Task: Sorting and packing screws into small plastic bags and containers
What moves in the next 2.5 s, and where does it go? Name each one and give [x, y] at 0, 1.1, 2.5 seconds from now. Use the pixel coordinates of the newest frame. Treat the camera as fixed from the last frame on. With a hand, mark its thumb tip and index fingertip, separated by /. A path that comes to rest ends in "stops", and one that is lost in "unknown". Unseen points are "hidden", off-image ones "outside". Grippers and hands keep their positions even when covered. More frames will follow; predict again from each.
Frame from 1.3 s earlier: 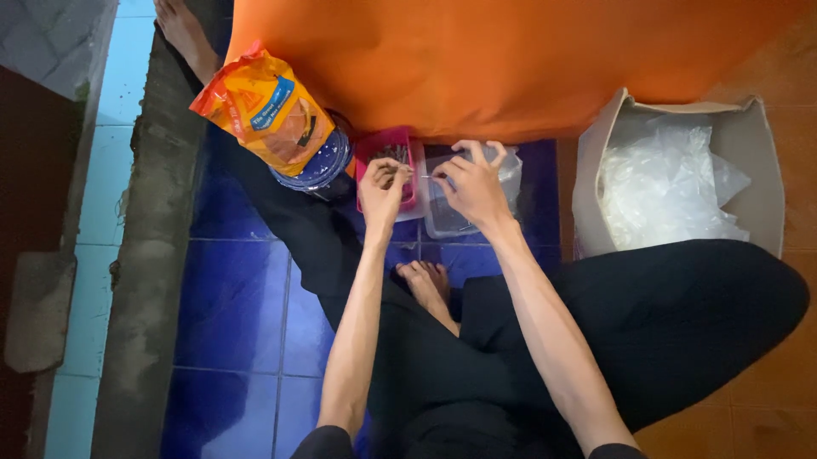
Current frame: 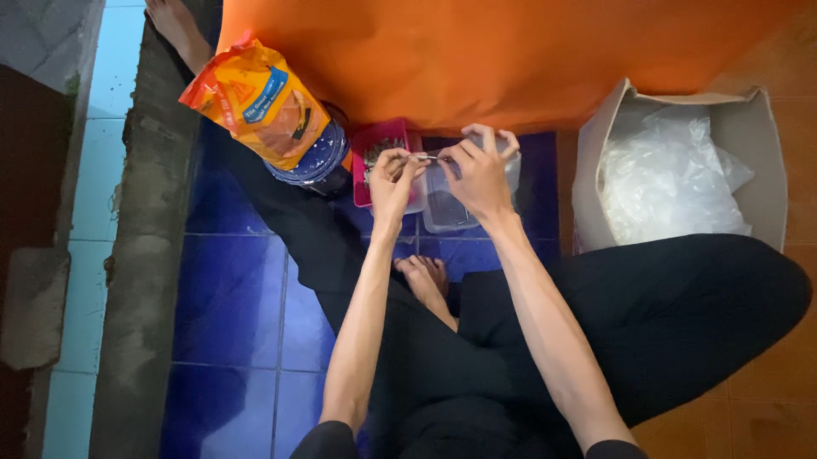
small clear plastic bag: [435, 159] [467, 151] [425, 195]
left hand: [416, 159]/[411, 156] [457, 160]/[446, 146] [416, 200]/[411, 178]
right hand: [445, 159]/[445, 156] [480, 154]/[481, 145] [421, 203]/[429, 187]

